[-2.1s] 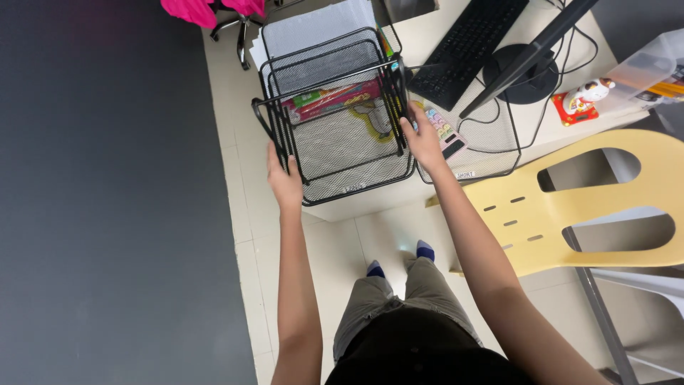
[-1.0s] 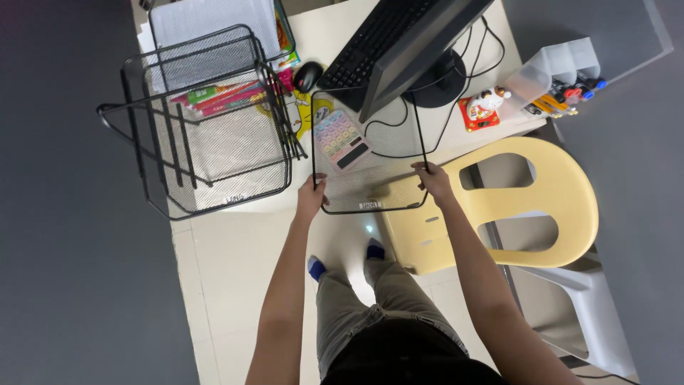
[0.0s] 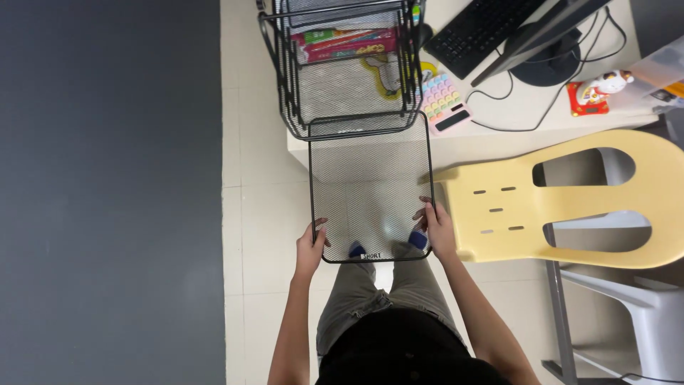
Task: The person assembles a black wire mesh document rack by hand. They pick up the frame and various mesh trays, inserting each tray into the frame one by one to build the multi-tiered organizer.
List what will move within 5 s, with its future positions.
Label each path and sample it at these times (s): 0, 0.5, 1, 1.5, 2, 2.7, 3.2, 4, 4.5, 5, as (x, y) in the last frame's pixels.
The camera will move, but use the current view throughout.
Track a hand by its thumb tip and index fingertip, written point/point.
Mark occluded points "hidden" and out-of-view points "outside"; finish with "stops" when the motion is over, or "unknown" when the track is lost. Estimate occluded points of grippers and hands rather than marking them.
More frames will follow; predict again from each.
black wire mesh document rack frame: (347, 59) (347, 59) (347, 59) (347, 59) (347, 59) (347, 59) (347, 59) (321, 110) (321, 116) (323, 117)
black mesh tray labelled SHORT: (370, 187) (332, 191) (327, 189) (324, 197) (328, 194) (338, 162) (326, 182) stops
left hand: (325, 227)/(326, 219) (290, 227)/(292, 220) (286, 225)/(289, 218) (282, 232)/(286, 225) (285, 229)/(289, 223) (294, 202)/(297, 197) (282, 196)/(267, 173) (279, 163)/(264, 141) (278, 162)/(266, 149) (280, 163)/(267, 148)
right hand: (429, 204)/(420, 199) (394, 206)/(387, 201) (390, 201)/(384, 197) (390, 211)/(383, 206) (392, 208)/(385, 203) (395, 174)/(391, 169) (378, 193)/(395, 163) (374, 146)/(378, 137) (373, 148)/(378, 139) (376, 154)/(386, 138)

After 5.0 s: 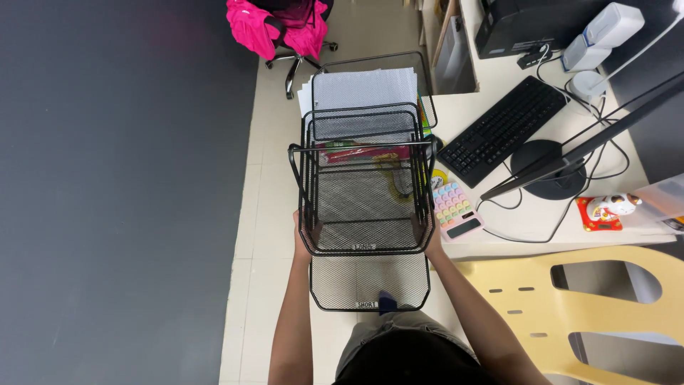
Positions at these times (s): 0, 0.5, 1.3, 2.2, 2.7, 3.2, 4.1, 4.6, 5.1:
black mesh tray labelled SHORT: (368, 238) (366, 236) (366, 234) (369, 227) (368, 226) (368, 222) (365, 212) (367, 206) (365, 206)
right hand: (412, 213)/(422, 199) (412, 214)/(419, 204) (409, 219)/(417, 204) (416, 219)/(422, 212) (415, 216)/(426, 206) (415, 222)/(425, 204) (410, 222)/(417, 212) (414, 214)/(422, 208) (413, 228)/(419, 221)

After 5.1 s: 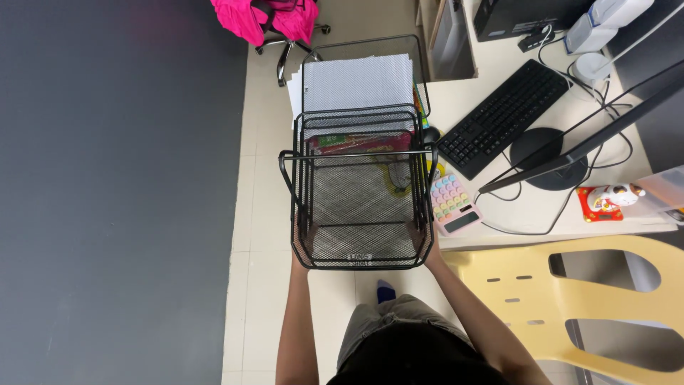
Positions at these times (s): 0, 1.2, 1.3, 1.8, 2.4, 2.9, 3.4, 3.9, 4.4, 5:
black wire mesh document rack frame: (360, 185) (363, 175) (363, 175) (375, 162) stops
black mesh tray labelled SHORT: (360, 199) (363, 184) (364, 184) (377, 169) stops
black mesh tray labelled A4: (363, 80) (363, 80) (363, 80) (363, 80) (363, 80) (363, 80) (363, 80) (353, 62) (343, 50) (276, 34)
left hand: (310, 222)/(305, 208) (314, 203)/(310, 198) (314, 201)/(311, 197) (299, 225)/(300, 215) (250, 234)/(262, 226) (236, 168)/(249, 165) (259, 110)/(273, 112) (274, 86)/(285, 93) (276, 77)/(288, 83) (212, 16)/(247, 28)
right hand: (409, 221)/(415, 213) (412, 203)/(422, 194) (413, 203)/(419, 197) (430, 240)/(432, 231) (295, 233)/(288, 225) (280, 178)/(278, 165) (299, 126)/(302, 122) (322, 113)/(321, 120) (312, 102)/(310, 101) (274, 102)/(270, 99)

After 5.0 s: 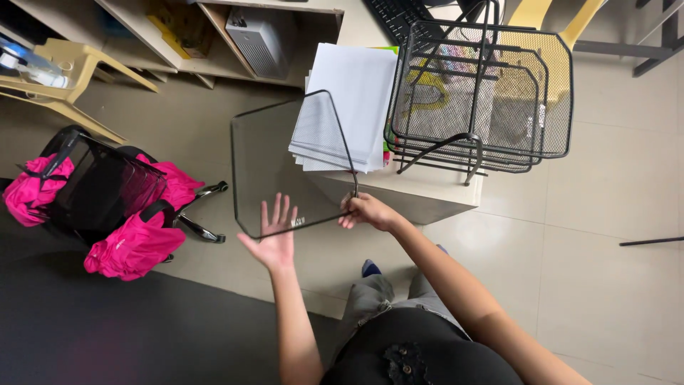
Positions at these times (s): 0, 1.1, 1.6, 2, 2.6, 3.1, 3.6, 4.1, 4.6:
black mesh tray labelled A4: (293, 166) outside outside outside (668, 61) (633, 87) (621, 146) (579, 150) (567, 146)
left hand: (236, 233)/(263, 200) (568, 221)/(558, 173) (630, 172)/(633, 178) (655, 126)/(658, 133) (611, 100)/(612, 104) (611, 143)/(607, 142) (615, 204)/(610, 200) (563, 205)/(544, 203) (546, 202)/(529, 199)
right hand: (350, 204)/(344, 208) outside outside outside outside/(683, 64) (630, 61)/(619, 71) (603, 111)/(595, 118) (565, 110)/(553, 120) (555, 106)/(542, 115)

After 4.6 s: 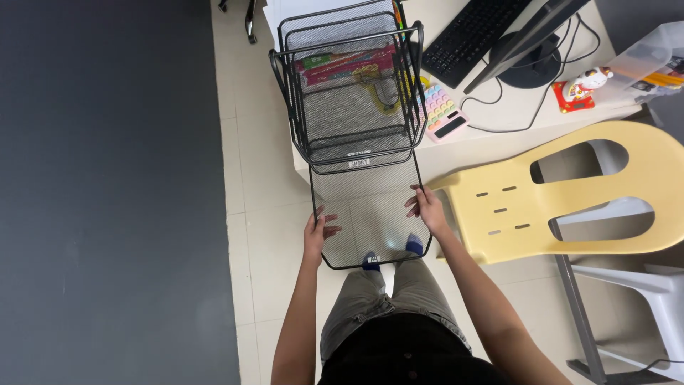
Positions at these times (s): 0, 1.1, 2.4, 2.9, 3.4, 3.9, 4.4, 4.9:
black wire mesh document rack frame: (351, 88) (351, 88) (350, 125) (346, 125) (355, 118) (343, 113) (345, 108) (354, 104)
black mesh tray labelled A4: (368, 201) (366, 198) (373, 209) (370, 198) (374, 187) stops
left hand: (321, 215)/(324, 206) (321, 219)/(319, 207) (320, 192)/(306, 173) (291, 179)/(299, 166) (299, 175)/(295, 170) (298, 179)/(291, 173) (299, 177)/(299, 170) (310, 146)/(297, 132)
right hand: (419, 189)/(411, 187) (418, 188)/(409, 187) (405, 170)/(408, 157) (399, 155)/(408, 135) (444, 142)/(436, 141) (431, 132)/(419, 128) (417, 140)/(414, 133) (411, 131)/(421, 108)

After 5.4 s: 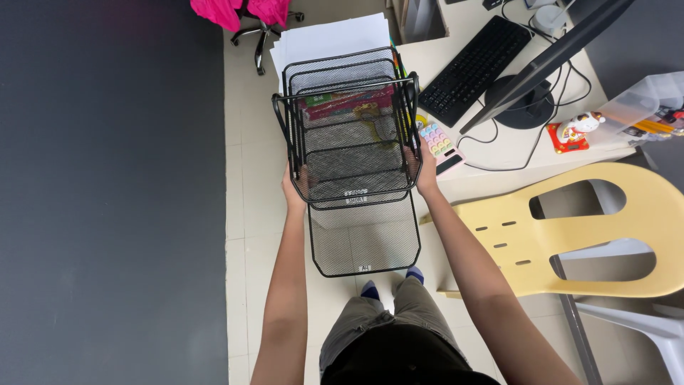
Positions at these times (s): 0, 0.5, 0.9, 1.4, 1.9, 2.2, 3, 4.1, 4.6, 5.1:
black wire mesh document rack frame: (349, 126) (347, 125) (345, 128) (344, 129) (340, 128) (335, 126) (334, 137) (345, 164) (339, 162) (339, 168)
black mesh tray labelled A4: (361, 211) (358, 208) (358, 211) (358, 211) (357, 211) (353, 209) (350, 218) (357, 230) stops
left hand: (304, 165)/(294, 151) (305, 170)/(300, 154) (305, 177)/(295, 155) (304, 181)/(292, 152) (305, 178)/(291, 155) (284, 195)/(282, 185) (304, 207)/(290, 191) (294, 206)/(296, 191) (304, 218)/(294, 203) (302, 214)/(291, 199)
right hand: (405, 147)/(415, 131) (403, 149)/(403, 143) (399, 154)/(401, 136) (398, 154)/(400, 134) (396, 153)/(397, 144) (414, 168)/(412, 162) (391, 184)/(398, 160) (393, 195)/(401, 175) (390, 196)/(394, 180) (386, 191)/(393, 183)

